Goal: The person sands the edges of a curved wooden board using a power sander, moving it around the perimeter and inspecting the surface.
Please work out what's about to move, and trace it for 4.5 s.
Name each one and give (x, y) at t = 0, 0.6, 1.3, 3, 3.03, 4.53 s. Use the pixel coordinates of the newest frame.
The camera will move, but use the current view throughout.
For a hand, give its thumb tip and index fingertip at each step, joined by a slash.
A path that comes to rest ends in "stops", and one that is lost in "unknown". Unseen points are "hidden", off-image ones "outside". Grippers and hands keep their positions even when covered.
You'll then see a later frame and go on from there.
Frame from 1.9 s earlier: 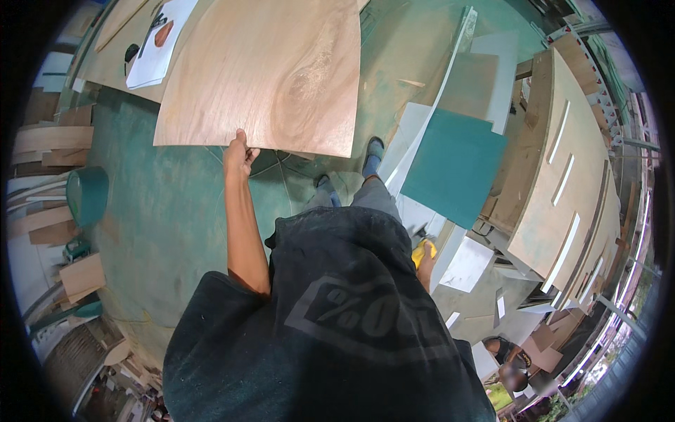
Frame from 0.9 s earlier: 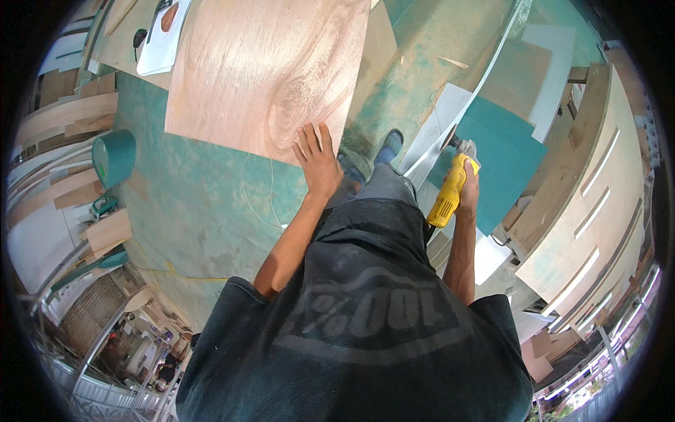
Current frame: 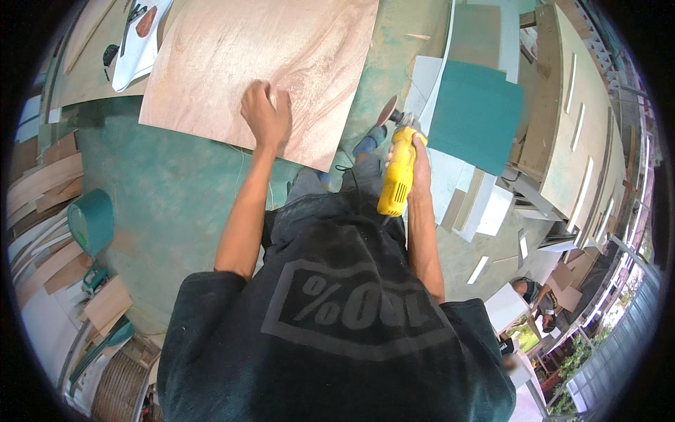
curved wooden board: (269, 51) (269, 51) (269, 51) (271, 43) (271, 42) outside
yellow power sander: (400, 165) (380, 167) (373, 162) (421, 202) (424, 204) (447, 205)
left hand: (289, 95)/(271, 84) (280, 72)/(264, 64) (282, 73)/(265, 65) (261, 129)/(246, 119) (256, 133)/(240, 126) (183, 1)/outside
right hand: (421, 132)/(399, 139) (393, 132)/(383, 134) (387, 129)/(383, 128) (437, 183)/(425, 179) (442, 188)/(430, 182) (481, 203)/(463, 183)

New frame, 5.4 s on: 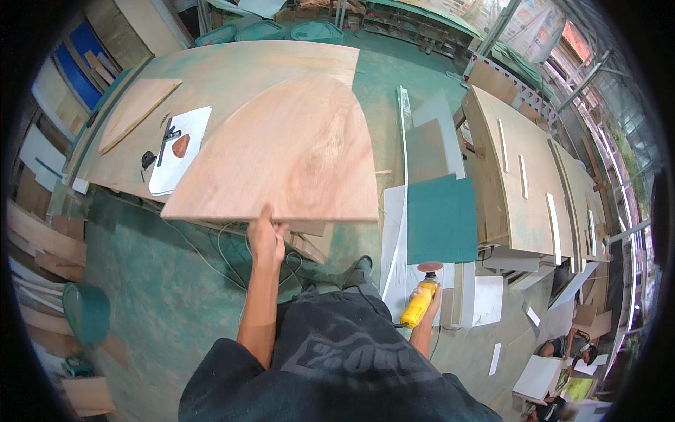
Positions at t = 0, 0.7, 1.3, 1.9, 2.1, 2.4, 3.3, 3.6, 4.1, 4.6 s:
curved wooden board: (290, 158) (288, 180) (290, 181) (303, 167) (305, 168) stops
yellow power sander: (421, 299) (422, 320) (412, 319) (415, 326) (413, 323) (414, 301) (409, 271) (407, 269) (411, 274) (389, 295)
left hand: (267, 204)/(269, 200) (274, 274)/(277, 273) (257, 267)/(264, 269) (280, 245)/(286, 246) (283, 249)/(289, 256) (363, 286)/(361, 293) (414, 293)/(404, 294) (414, 288)/(402, 291) (417, 295)/(396, 294) (363, 280)/(361, 290)
right hand: (443, 285)/(422, 284) (446, 307)/(427, 305) (439, 309)/(419, 304) (443, 317)/(422, 311) (440, 310)/(421, 307) (434, 283)/(426, 282) (428, 257)/(419, 257) (424, 252)/(416, 254) (429, 257)/(416, 257) (406, 261)/(389, 266)

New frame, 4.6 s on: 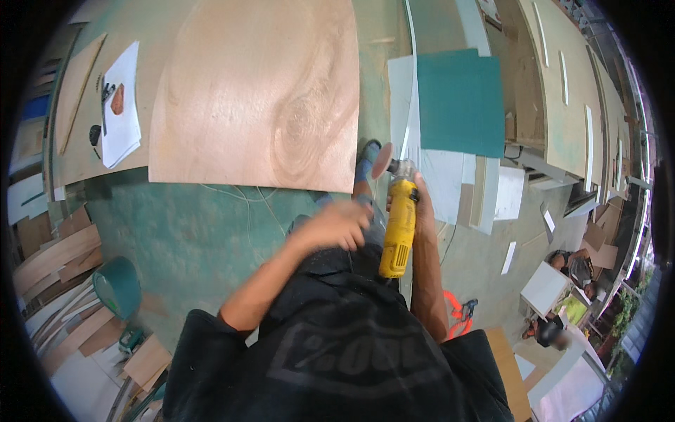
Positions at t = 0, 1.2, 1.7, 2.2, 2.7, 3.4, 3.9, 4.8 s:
yellow power sander: (400, 218) (389, 221) (392, 186) (395, 162) (395, 159) (395, 145) (396, 118) (394, 58)
left hand: (363, 207)/(363, 216) (305, 104)/(289, 88) (303, 108)/(287, 92) (302, 113)/(286, 96) (302, 112)/(285, 96) (302, 47)/(280, 37) unknown
right hand: (421, 173)/(399, 176) (391, 174)/(385, 168) (392, 137)/(384, 133) (393, 112)/(384, 111) (393, 110)/(385, 112) (392, 95)/(384, 97) (390, 70)/(381, 75) (383, 15)/(372, 25)

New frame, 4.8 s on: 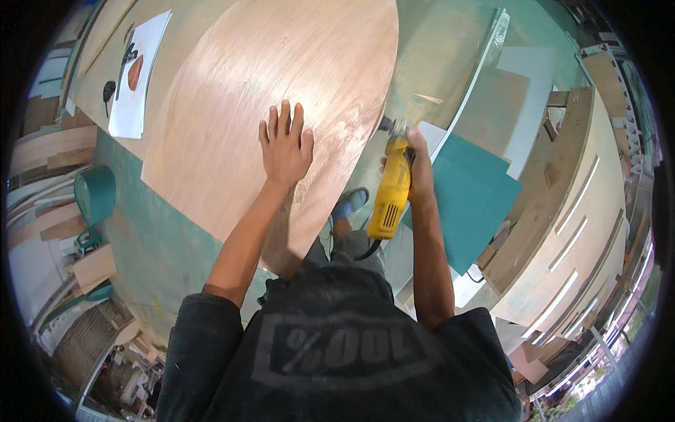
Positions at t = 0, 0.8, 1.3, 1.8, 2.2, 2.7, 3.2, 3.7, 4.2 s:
yellow power sander: (393, 185) (406, 227) (373, 212) (370, 211) (378, 199) (392, 183) (404, 163) (418, 145) (431, 119)
left hand: (307, 132)/(297, 106) (320, 195)/(315, 158) (312, 121)/(299, 99) (344, 60)/(335, 37) unknown
right hand: (414, 132)/(401, 128) (432, 188)/(425, 174) (399, 168)/(393, 159) (396, 166)/(393, 158) (407, 154)/(399, 145) (418, 135)/(410, 129) (427, 115)/(417, 112) (435, 94)/(426, 99) (443, 70)/(431, 71)

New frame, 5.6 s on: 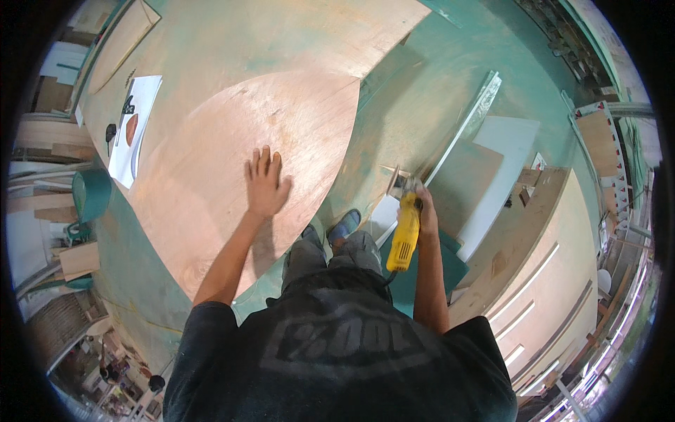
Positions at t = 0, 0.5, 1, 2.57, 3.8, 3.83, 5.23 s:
curved wooden board: (248, 171) (258, 175) (259, 177) (273, 158) (266, 186) (264, 181) (222, 229)
yellow power sander: (405, 226) (412, 287) (403, 320) (366, 336) (332, 351) (330, 352) (262, 343)
left hand: (292, 177)/(278, 152) (333, 192)/(328, 164) (324, 269)/(338, 253) (288, 268)/(298, 268) (188, 182)/(186, 180) (188, 175)/(187, 173) (201, 247)/(199, 244)
right hand: (419, 188)/(411, 185) (442, 263)/(432, 257) (430, 313)/(414, 307) (394, 327)/(376, 319) (357, 348)/(344, 337) (355, 350)/(343, 339) (289, 339)/(276, 328)

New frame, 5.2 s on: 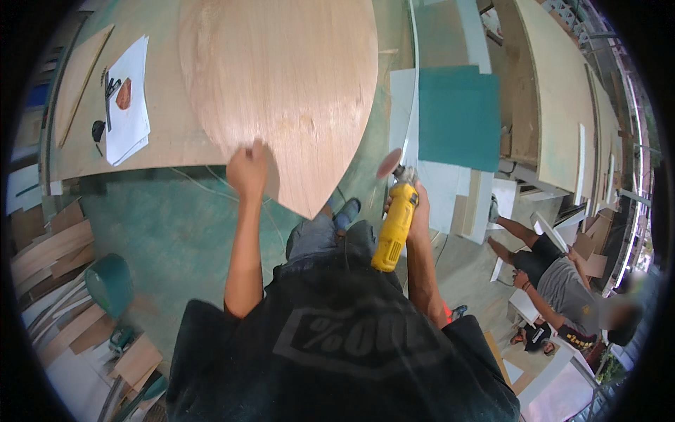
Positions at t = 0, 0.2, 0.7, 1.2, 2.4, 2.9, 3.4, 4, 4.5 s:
yellow power sander: (397, 219) (371, 238) (339, 259) (323, 262) (332, 252) (345, 232) (356, 219) (369, 203) (383, 175)
left hand: (260, 141)/(253, 152) (294, 111)/(278, 92) (302, 111)/(287, 91) (308, 109)/(291, 88) (303, 113)/(286, 92) (299, 116)/(282, 95) (297, 118)/(280, 97) unknown
right hand: (423, 181)/(400, 185) (395, 196)/(381, 192) (361, 221)/(357, 207) (350, 227)/(340, 221) (356, 213)/(355, 202) (368, 190)/(366, 181) (377, 175)/(371, 168) (384, 157)/(379, 150) (394, 128)/(386, 124)

